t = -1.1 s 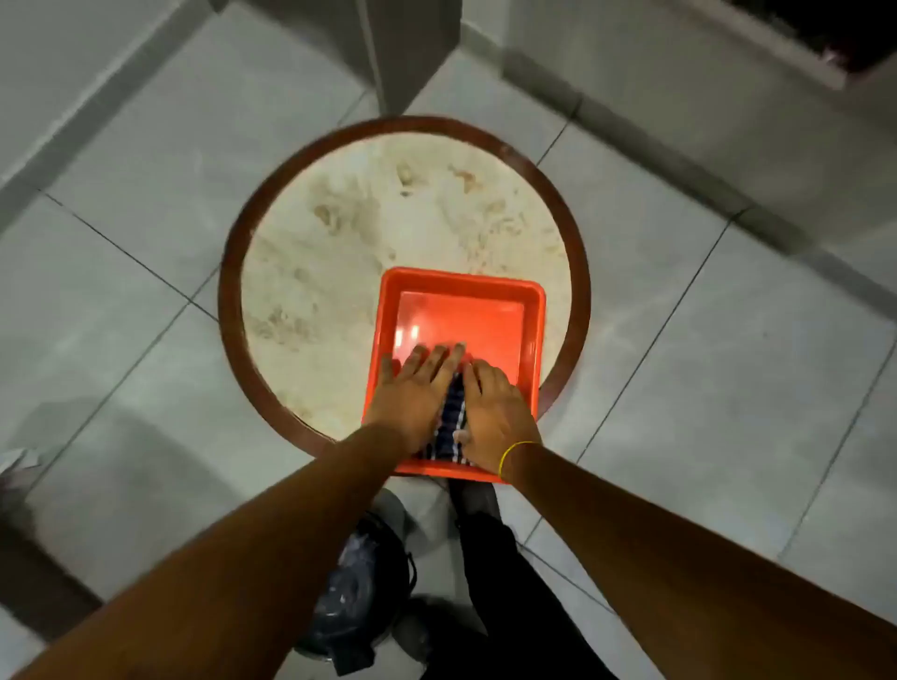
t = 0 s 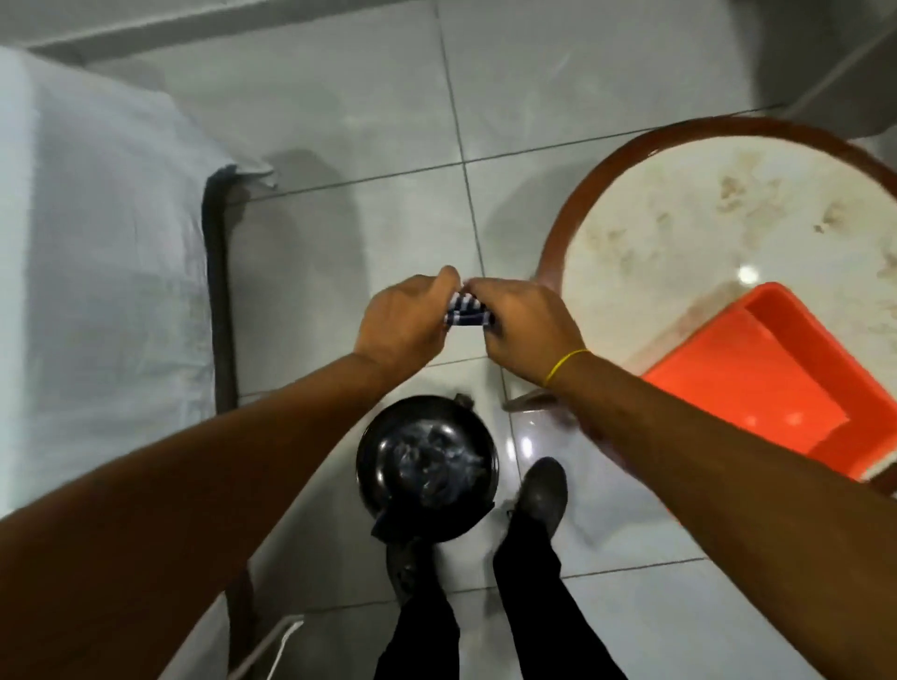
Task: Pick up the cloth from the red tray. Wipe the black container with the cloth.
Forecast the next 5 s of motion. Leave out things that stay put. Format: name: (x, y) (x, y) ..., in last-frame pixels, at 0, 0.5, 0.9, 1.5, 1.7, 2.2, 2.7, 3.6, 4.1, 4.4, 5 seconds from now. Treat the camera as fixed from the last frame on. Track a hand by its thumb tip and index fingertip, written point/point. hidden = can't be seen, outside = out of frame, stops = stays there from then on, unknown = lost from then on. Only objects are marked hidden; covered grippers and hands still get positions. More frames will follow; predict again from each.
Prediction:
navy and white checked cloth: (468, 307) (412, 446) (410, 450) (398, 479) (397, 462) (455, 460) (445, 467) (415, 457) (435, 482) (446, 497) (443, 483)
left hand: (441, 319)/(444, 294) (413, 488)/(407, 454) (361, 513)/(390, 519) (371, 526)/(387, 526) (372, 528)/(385, 531) (373, 533)/(385, 543) (370, 529)/(388, 534) (373, 524)/(385, 521) (477, 517)/(500, 492) (423, 510)/(467, 515) (367, 533)/(382, 537)
right hand: (496, 326)/(473, 306) (416, 489)/(410, 441) (376, 463)/(379, 423) (399, 526)/(365, 509) (380, 498)/(355, 470) (446, 433)/(485, 442) (467, 532)/(420, 533) (399, 492)/(374, 466) unknown

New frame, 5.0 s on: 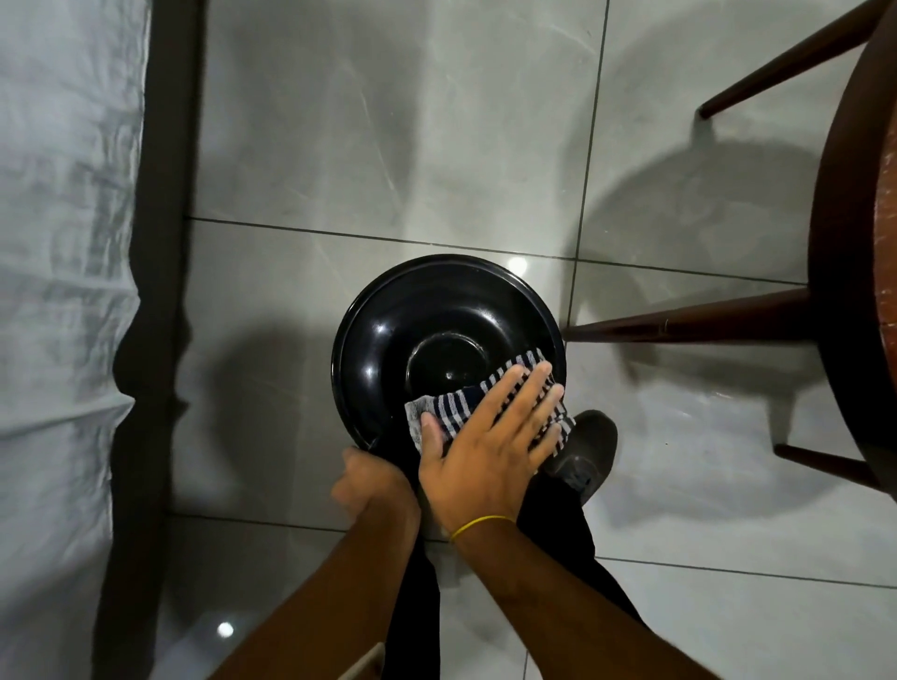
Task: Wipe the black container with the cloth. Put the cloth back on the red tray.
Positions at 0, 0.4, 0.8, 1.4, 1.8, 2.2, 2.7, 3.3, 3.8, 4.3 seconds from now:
navy and white checked cloth: (491, 416) (492, 369) (518, 402) (491, 418) (493, 420) (505, 401) (495, 409) (512, 430) (867, 283) hidden
left hand: (347, 457)/(366, 466) (356, 454)/(377, 455) (356, 449)/(375, 457) (355, 448)/(375, 457) (355, 452)/(374, 457) (363, 450)/(384, 453) (360, 444)/(380, 451) (484, 410)/(466, 364) (783, 229)/(792, 202) unknown
right hand: (430, 413)/(521, 374) (420, 341)/(517, 306) (497, 366)/(572, 344) (423, 398)/(543, 375) (455, 380)/(552, 359) (490, 349)/(568, 332) (423, 408)/(499, 318) (537, 404)/(526, 361) outside outside

